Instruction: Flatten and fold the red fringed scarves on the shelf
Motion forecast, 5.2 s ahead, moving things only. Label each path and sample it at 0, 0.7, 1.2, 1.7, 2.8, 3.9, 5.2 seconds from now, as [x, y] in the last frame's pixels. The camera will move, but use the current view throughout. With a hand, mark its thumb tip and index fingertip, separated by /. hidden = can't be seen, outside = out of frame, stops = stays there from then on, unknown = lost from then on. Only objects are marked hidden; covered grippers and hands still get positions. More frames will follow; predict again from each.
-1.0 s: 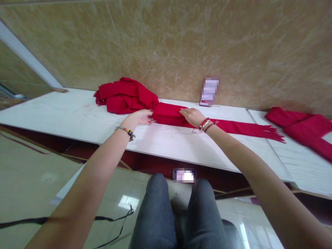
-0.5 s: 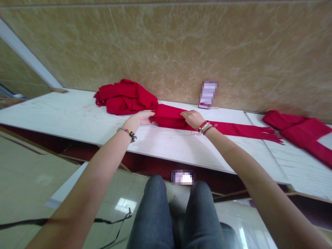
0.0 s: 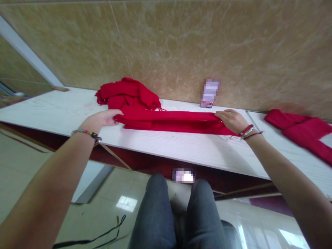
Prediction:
red fringed scarf: [182, 121] [182, 125] [182, 125] [182, 127] [182, 124] [167, 122] [164, 122]
right hand: [220, 117]/[213, 116] [217, 131]/[208, 127] [211, 125]/[203, 123] [223, 128]/[214, 126] [243, 123]/[234, 120] [225, 125]/[217, 121] [243, 124]/[233, 123]

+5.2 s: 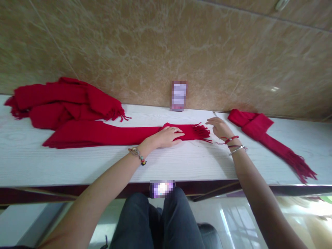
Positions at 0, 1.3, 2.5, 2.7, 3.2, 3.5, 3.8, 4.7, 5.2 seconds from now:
right hand: [212, 128]/[203, 127] [202, 130]/[196, 129] [200, 131]/[193, 130] [212, 129]/[206, 129] [210, 130]/[206, 130] [200, 128]/[193, 125] [208, 128]/[203, 128] [200, 131]/[194, 131] [201, 128]/[196, 125]

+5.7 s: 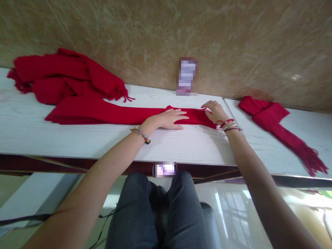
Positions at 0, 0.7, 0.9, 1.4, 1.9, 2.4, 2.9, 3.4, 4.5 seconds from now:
right hand: [208, 112]/[202, 110] [203, 112]/[197, 111] [209, 110]/[204, 105] [206, 114]/[205, 105] [206, 120]/[206, 109] [200, 119]/[201, 110] [195, 118]/[193, 109] [207, 114]/[206, 107] [195, 117]/[195, 107]

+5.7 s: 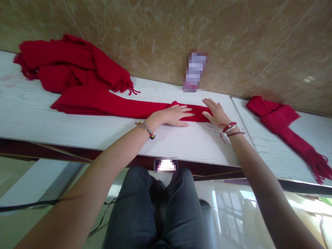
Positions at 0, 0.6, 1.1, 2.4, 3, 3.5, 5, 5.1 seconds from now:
red fringed scarf: [137, 109] [145, 110] [160, 107] [159, 107] stops
left hand: [188, 126]/[195, 116] [186, 123]/[193, 111] [185, 122]/[190, 111] [176, 116]/[188, 116] [184, 114]/[191, 113] [185, 112]/[190, 110] [185, 115]/[185, 117] [182, 115]/[185, 117]
right hand: [202, 113]/[201, 102] [207, 115]/[205, 109] [211, 117]/[210, 105] [207, 120]/[201, 114] [203, 119]/[197, 117] [202, 117]/[196, 112] [213, 116]/[208, 118] [214, 117]/[209, 119]

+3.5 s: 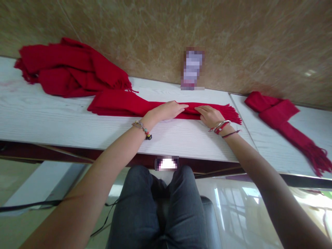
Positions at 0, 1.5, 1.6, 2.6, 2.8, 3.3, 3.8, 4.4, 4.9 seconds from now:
left hand: [183, 110]/[188, 108] [183, 113]/[184, 115] [181, 113]/[183, 115] [175, 107]/[181, 110] [175, 113]/[182, 116] [177, 117]/[185, 115] [179, 114]/[184, 116] [179, 114]/[182, 114] [178, 113]/[181, 113]
right hand: [200, 114]/[194, 109] [211, 113]/[207, 115] [212, 114]/[208, 116] [217, 110]/[213, 111] [215, 115]/[211, 117] [216, 116]/[210, 116] [208, 117]/[203, 116] [208, 116]/[203, 114] [207, 115]/[201, 114]

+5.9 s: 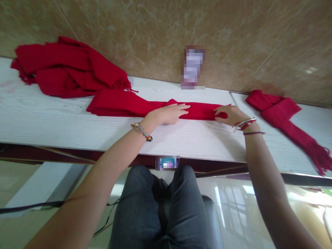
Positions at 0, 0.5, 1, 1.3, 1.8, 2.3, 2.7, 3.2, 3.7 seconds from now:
red fringed scarf: [159, 105] [160, 106] [161, 106] [160, 106] [158, 104] [184, 109] stops
left hand: [177, 116]/[190, 114] [187, 126]/[194, 118] [188, 126]/[194, 118] [187, 124]/[194, 118] [186, 110]/[192, 105] [181, 108]/[184, 101] [177, 108]/[179, 102] [154, 102]/[156, 98] [128, 108]/[121, 81]
right hand: [218, 116]/[213, 115] [210, 114]/[207, 107] [202, 111]/[198, 103] [227, 111]/[225, 105] [202, 110]/[198, 104] [214, 109]/[210, 101] [205, 111]/[200, 104] stops

